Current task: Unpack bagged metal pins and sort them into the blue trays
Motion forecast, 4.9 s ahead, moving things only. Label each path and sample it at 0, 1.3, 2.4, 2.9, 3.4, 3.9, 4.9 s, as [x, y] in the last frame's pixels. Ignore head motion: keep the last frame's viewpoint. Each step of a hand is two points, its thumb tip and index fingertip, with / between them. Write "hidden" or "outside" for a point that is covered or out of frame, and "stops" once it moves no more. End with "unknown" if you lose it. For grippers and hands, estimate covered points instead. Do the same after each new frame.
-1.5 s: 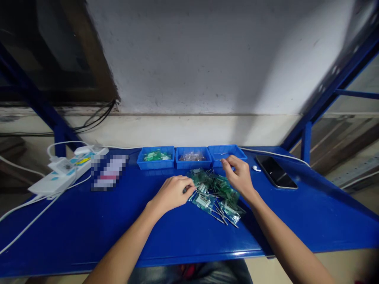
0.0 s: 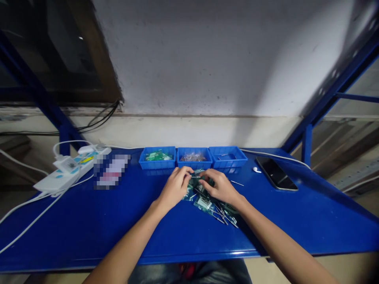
left hand: [189, 176]/[194, 174] [193, 180]/[196, 184] [192, 177]/[193, 179] [193, 176]/[192, 183] [196, 179]/[197, 180] [192, 176]/[191, 183] [185, 177]/[183, 173]
right hand: [201, 181]/[199, 178] [201, 181]/[199, 183] [201, 178]/[200, 178] [201, 180]/[198, 179] [203, 177]/[202, 182] [208, 172]/[206, 174] [204, 172]/[203, 177]

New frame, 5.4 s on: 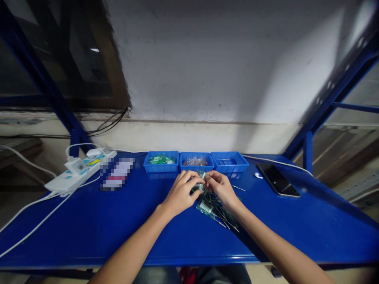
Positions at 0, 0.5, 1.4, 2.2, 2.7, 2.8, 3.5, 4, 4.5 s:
small green-and-clear plastic pin bag: [201, 182] [198, 181] [200, 178] [210, 139] [191, 180] [193, 179] [200, 171] [201, 172] [198, 176]
left hand: [201, 190]/[205, 184] [190, 172]/[196, 179] [192, 180]/[201, 181] [191, 188]/[190, 175] [189, 186]/[189, 177] [188, 182]/[190, 177] [186, 176]/[191, 168] [184, 181]/[194, 182] [186, 177]/[194, 178]
right hand: [205, 175]/[205, 179] [205, 185]/[198, 184] [205, 173]/[203, 180] [213, 147]/[211, 142] [197, 168]/[194, 166] [199, 170]/[197, 171] [203, 168]/[204, 164] [203, 168]/[204, 164] [203, 174]/[199, 173]

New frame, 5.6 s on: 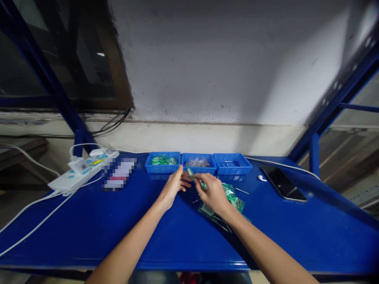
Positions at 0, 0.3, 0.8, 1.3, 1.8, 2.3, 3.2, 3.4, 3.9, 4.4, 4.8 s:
small green-and-clear plastic pin bag: [192, 174] [188, 175] [197, 175] [193, 174] [194, 172] [201, 174] [200, 170] [198, 170] hidden hidden hidden
left hand: [184, 166]/[191, 176] [190, 171]/[190, 175] [195, 180]/[195, 169] [189, 172]/[189, 172] [188, 172]/[188, 170] [190, 175]/[193, 175] [194, 176]/[196, 178] [184, 165]/[192, 178] [171, 160]/[171, 157] [177, 171]/[184, 161] [187, 180]/[200, 174]
right hand: [197, 180]/[192, 178] [196, 183]/[188, 180] [201, 170]/[198, 174] [201, 172]/[200, 172] [204, 172]/[201, 174] [203, 171]/[203, 170] [203, 169]/[202, 171] [201, 175]/[197, 172] [202, 180]/[194, 177] [209, 170]/[205, 170] [203, 179]/[201, 177]

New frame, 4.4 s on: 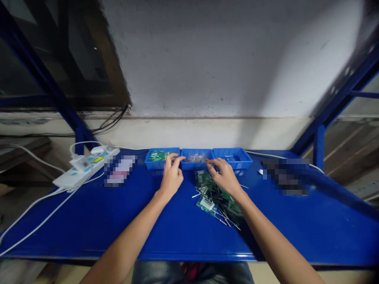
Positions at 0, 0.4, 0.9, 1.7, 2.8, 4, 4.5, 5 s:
small green-and-clear plastic pin bag: hidden hidden hidden hidden [198, 166] [199, 169] [193, 172] [194, 173]
left hand: [175, 167]/[182, 157] [186, 176]/[198, 170] [187, 180]/[198, 171] [190, 177]/[197, 167] [189, 171]/[195, 165] [192, 175]/[197, 172] [191, 168]/[192, 170] [192, 169]/[192, 172]
right hand: [207, 165]/[203, 165] [202, 174]/[200, 172] [197, 180]/[198, 173] [198, 178]/[196, 175] [202, 165]/[199, 165] [202, 167]/[199, 171] [210, 172]/[200, 165] [262, 163]/[271, 165]

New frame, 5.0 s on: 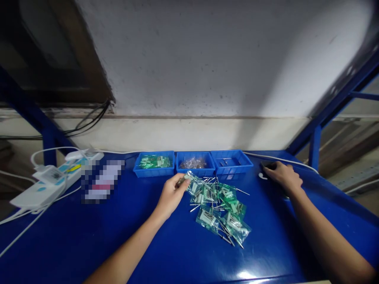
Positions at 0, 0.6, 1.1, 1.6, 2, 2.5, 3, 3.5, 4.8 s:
small green-and-clear plastic pin bag: [193, 184] [193, 186] [195, 187] [193, 181] [192, 186] [201, 177] [180, 174] hidden hidden
left hand: [190, 180]/[191, 182] [190, 182]/[191, 185] [191, 184]/[193, 180] [182, 180]/[190, 183] [185, 175]/[190, 178] [197, 191]/[200, 184] [177, 169]/[175, 166] [192, 183]/[194, 178] [182, 171]/[189, 181]
right hand: [262, 167]/[271, 168] [261, 167]/[269, 168] [261, 164]/[268, 164] [196, 177]/[197, 171] [204, 192]/[195, 191] [202, 179]/[198, 179] [214, 186]/[210, 170] [221, 174]/[219, 167] [206, 181]/[203, 182]

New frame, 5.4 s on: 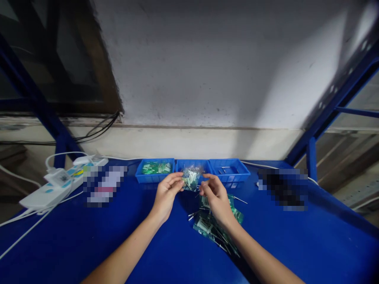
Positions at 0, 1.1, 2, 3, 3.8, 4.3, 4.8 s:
left hand: [185, 181]/[183, 174] [188, 183]/[188, 181] [186, 179]/[193, 188] [182, 179]/[184, 177] [151, 173]/[142, 164] [158, 181]/[153, 170] [157, 181]/[153, 172]
right hand: [203, 182]/[202, 178] [204, 193]/[197, 192] [202, 189]/[200, 189] [196, 196]/[185, 186] [224, 173]/[219, 171] [228, 179]/[225, 178] unknown

